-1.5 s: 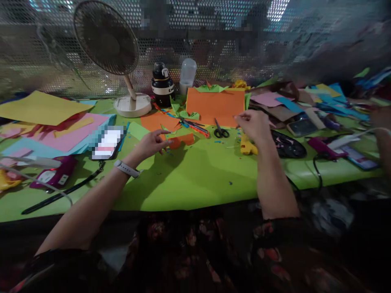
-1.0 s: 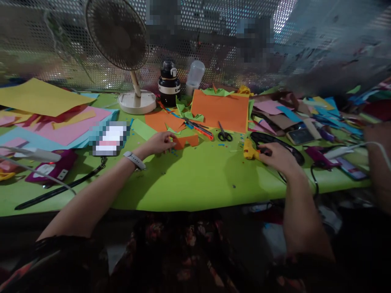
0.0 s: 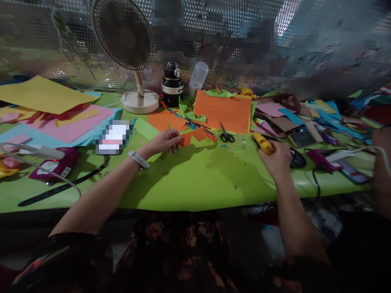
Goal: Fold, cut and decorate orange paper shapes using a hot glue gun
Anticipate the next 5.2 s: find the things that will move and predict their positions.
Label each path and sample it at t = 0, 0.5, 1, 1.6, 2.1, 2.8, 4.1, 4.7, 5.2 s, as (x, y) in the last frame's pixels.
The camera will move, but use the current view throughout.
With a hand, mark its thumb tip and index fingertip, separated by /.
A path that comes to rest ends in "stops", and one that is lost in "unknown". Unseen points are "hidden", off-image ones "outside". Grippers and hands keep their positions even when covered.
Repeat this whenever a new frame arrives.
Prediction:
small orange paper cutout: (193, 136) (191, 142) (188, 144) (193, 135) (188, 134) (186, 134) (185, 134) (187, 132) (176, 119)
yellow hot glue gun: (263, 144) (233, 120) (205, 128) (217, 125) (207, 135) (206, 134) (207, 135) (211, 135) (262, 147)
left hand: (185, 139)/(180, 142) (186, 146)/(178, 145) (188, 147)/(185, 135) (186, 139)/(181, 132) (183, 137)/(180, 131) (184, 138)/(181, 132) (184, 137)/(181, 131) (181, 134)/(177, 127) (167, 123)/(163, 120)
right hand: (261, 150)/(265, 144) (219, 128)/(220, 126) (194, 140)/(199, 132) (205, 132)/(210, 131) (196, 143)/(200, 140) (195, 142)/(200, 139) (196, 144)/(197, 136) (211, 141)/(213, 138) (257, 152)/(268, 141)

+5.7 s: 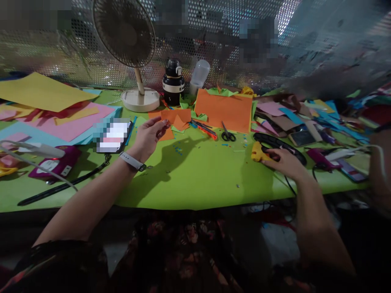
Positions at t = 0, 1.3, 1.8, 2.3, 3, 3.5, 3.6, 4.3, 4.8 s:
yellow hot glue gun: (260, 154) (272, 142) (282, 141) (281, 143) (262, 145) (262, 143) (261, 143) (262, 148) (262, 148)
right hand: (263, 161)/(265, 155) (266, 151)/(271, 142) (276, 147)/(284, 140) (273, 149)/(285, 137) (252, 145)/(262, 139) (250, 144)/(266, 133) (248, 141)/(262, 128) (179, 152)/(178, 140) (193, 134)/(182, 134)

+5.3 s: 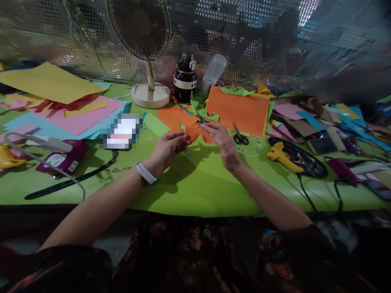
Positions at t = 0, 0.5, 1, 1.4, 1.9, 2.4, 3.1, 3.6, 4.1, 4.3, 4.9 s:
small orange paper cutout: (199, 133) (198, 136) (197, 138) (197, 138) (203, 142) (202, 145) (202, 146) (198, 150) (200, 147) (206, 143) (205, 132)
left hand: (188, 137)/(186, 134) (192, 140)/(192, 138) (194, 141)/(194, 138) (194, 140)/(193, 138) (198, 142)/(195, 135) (198, 141)/(196, 137) (198, 141)/(196, 142) (201, 143)/(199, 143) (199, 139)/(196, 133) (201, 145)/(197, 146) (194, 137)/(193, 139)
right hand: (213, 133)/(200, 126) (200, 144)/(192, 131) (198, 146)/(192, 132) (202, 143)/(193, 130) (206, 137)/(206, 119) (205, 140)/(203, 120) (204, 141)/(202, 122) (202, 144)/(199, 123) (206, 140)/(203, 120) (208, 138)/(206, 119) (271, 155)/(276, 138)

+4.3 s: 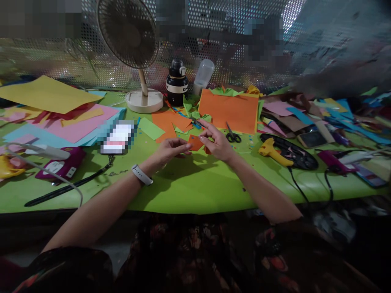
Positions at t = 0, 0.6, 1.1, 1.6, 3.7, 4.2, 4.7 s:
small orange paper cutout: (197, 143) (196, 132) (194, 132) stops
yellow hot glue gun: (272, 151) (269, 148) (271, 150) hidden (210, 142) stops
left hand: (193, 145)/(190, 146) (186, 138)/(186, 140) (184, 136)/(184, 139) (184, 136)/(184, 139) (186, 139)/(186, 142) stops
right hand: (200, 138)/(196, 120) (262, 151)/(265, 135) (274, 159)/(278, 147) unknown

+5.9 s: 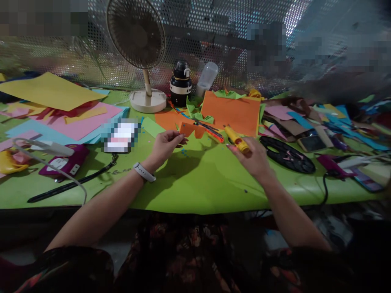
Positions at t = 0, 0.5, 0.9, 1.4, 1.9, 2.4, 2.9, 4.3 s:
small orange paper cutout: (193, 130) (188, 125) (187, 125) (186, 125) (186, 125) (188, 127) (195, 138) (199, 141)
yellow hot glue gun: (237, 141) (274, 158) (272, 158) (275, 161) stops
left hand: (187, 135)/(184, 138) (182, 130)/(180, 132) (181, 129)/(179, 132) (179, 128)/(178, 132) (179, 130)/(178, 133) (180, 131)/(180, 134) (193, 142)/(191, 146) (196, 145)/(196, 149)
right hand: (230, 147)/(236, 144) (269, 163)/(278, 149) (271, 162)/(271, 153) (208, 167)/(209, 147) (178, 175)/(185, 155) (192, 155)/(187, 148) (195, 151)/(193, 132) (203, 140)/(202, 129)

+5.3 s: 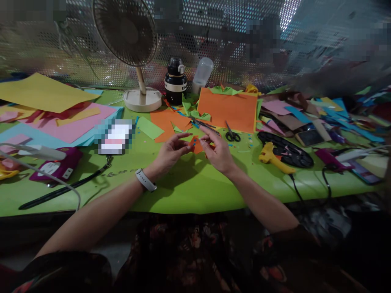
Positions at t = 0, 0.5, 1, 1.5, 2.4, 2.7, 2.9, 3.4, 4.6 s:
small orange paper cutout: (197, 145) (197, 145) (197, 145) (196, 145) (194, 151) (197, 148) (199, 145) (199, 136) (192, 130)
yellow hot glue gun: (273, 157) (273, 157) (273, 157) (273, 157) (273, 157) (273, 157) (273, 157) (273, 157) (220, 132)
left hand: (193, 147)/(190, 135) (193, 146)/(191, 136) (193, 145)/(191, 137) (191, 147)/(191, 136) (194, 148)/(190, 139) (194, 147)/(190, 133) (193, 145)/(191, 144) (187, 139)/(185, 139) (182, 134)/(180, 135)
right hand: (201, 140)/(197, 126) (200, 141)/(196, 127) (200, 141)/(197, 127) (200, 141)/(197, 127) (197, 145)/(193, 130) (199, 142)/(196, 128) (202, 139)/(200, 125) (255, 146)/(261, 131) (210, 141)/(213, 140)

